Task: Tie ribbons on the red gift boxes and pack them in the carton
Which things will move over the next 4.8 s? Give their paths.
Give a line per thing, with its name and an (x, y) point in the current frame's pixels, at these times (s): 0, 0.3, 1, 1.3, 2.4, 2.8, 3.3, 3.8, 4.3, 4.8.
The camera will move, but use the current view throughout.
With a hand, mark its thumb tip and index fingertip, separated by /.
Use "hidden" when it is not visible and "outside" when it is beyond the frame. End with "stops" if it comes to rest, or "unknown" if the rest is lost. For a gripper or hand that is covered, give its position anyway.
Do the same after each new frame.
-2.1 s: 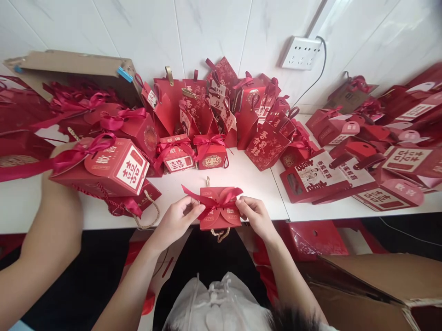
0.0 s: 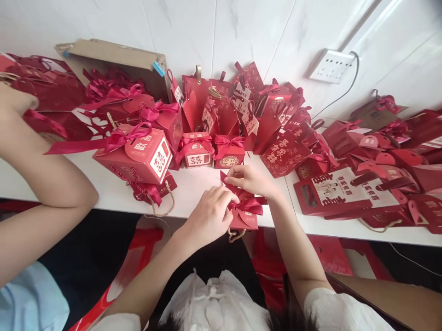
left hand: (223, 208)/(234, 206) (242, 206)/(241, 208) (242, 207)/(238, 210) (242, 208)/(238, 210) (229, 203)/(224, 195) (224, 205)/(215, 216) (224, 209)/(222, 207) (232, 204)/(225, 208) (234, 199)/(226, 206) (228, 201)/(221, 203)
right hand: (224, 180)/(229, 185) (228, 181)/(233, 187) (259, 190)/(259, 199) (253, 178)/(254, 190) (272, 198)/(269, 208) (258, 204)/(266, 223) (258, 203)/(265, 222) (258, 202)/(263, 220) stops

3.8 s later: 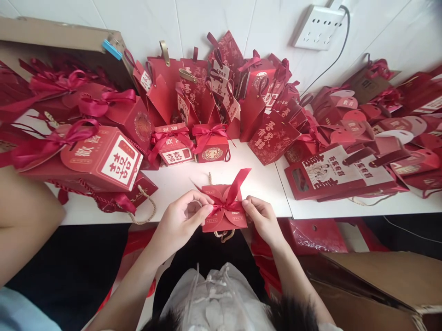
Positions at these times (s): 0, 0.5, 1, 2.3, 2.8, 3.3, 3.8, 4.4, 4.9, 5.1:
red gift box with rope handle: (224, 208) (225, 208) (225, 209) (226, 208) (225, 210) (196, 210) (199, 202) (202, 199) stops
left hand: (213, 205)/(207, 210) (214, 200)/(207, 207) (209, 202)/(203, 204) (226, 206)/(226, 207) (222, 207)/(219, 209) (188, 205)/(188, 188) (195, 202)/(191, 199) (199, 197)/(197, 198) stops
right hand: (242, 199)/(251, 217) (242, 200)/(249, 215) (244, 199)/(251, 214) (250, 207)/(249, 215) (229, 185)/(233, 190) (213, 223)/(214, 232) (199, 230)/(205, 243) (235, 196)/(234, 214) (229, 207)/(230, 227) (223, 223)/(217, 239)

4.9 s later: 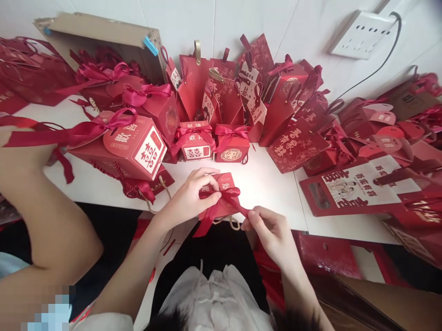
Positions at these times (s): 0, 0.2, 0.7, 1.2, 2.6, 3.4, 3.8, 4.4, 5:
red gift box with rope handle: (220, 196) (221, 196) (221, 196) (217, 196) (223, 195) (233, 190) (233, 196) (235, 202) (243, 206)
left hand: (218, 193)/(216, 195) (218, 192)/(215, 194) (218, 193)/(216, 195) (210, 193)/(211, 183) (212, 189)/(206, 199) (229, 186)/(230, 185) (233, 187)/(231, 186) (228, 206)/(240, 190) (219, 211)/(227, 178)
right hand: (248, 210)/(245, 230) (240, 225)/(231, 240) (235, 235)/(221, 247) (235, 191)/(235, 180) (227, 206)/(220, 191) (218, 205)/(217, 208) (219, 225)/(219, 226) (242, 219)/(256, 172) (248, 230)/(273, 184)

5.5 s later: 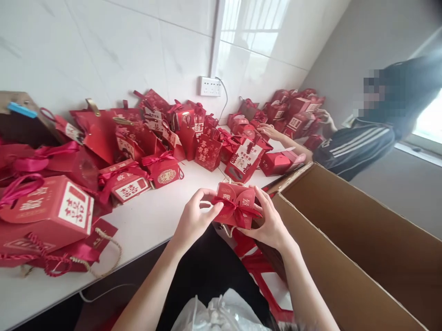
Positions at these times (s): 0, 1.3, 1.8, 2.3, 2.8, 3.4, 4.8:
red gift box with rope handle: (234, 205) (359, 215) (286, 200) hidden hidden hidden hidden
red gift box with gold oval emblem: (163, 171) (163, 171) (163, 171) (163, 171) (163, 171) (163, 171) (191, 148)
left hand: (221, 201)/(217, 198) (301, 208)/(297, 213) (291, 216)/(290, 218) unknown
right hand: (238, 226)/(254, 186) (383, 221)/(375, 212) (285, 202)/(290, 197) unknown

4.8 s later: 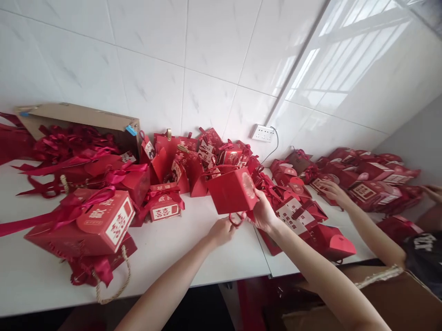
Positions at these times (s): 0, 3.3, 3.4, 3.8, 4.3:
small red gift box with white label: (164, 203) (160, 198) (163, 197) (190, 219) (227, 241)
left hand: (232, 225)/(238, 231) (198, 206)/(187, 186) (189, 205)/(177, 183) (218, 226)/(211, 200) (207, 212)/(216, 212)

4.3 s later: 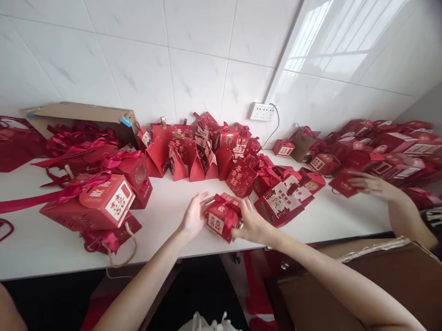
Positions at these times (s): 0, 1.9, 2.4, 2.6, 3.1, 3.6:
red gift box with round gold emblem: (267, 181) (267, 181) (264, 170) (271, 165) (296, 146) (329, 239)
left hand: (200, 192)/(210, 192) (347, 313)/(337, 304) (318, 300)/(328, 292) (302, 291)/(306, 286) (285, 292)/(286, 285) outside/(376, 330)
right hand: (230, 231)/(231, 198) (371, 265)/(385, 278) (263, 175)/(268, 169) unknown

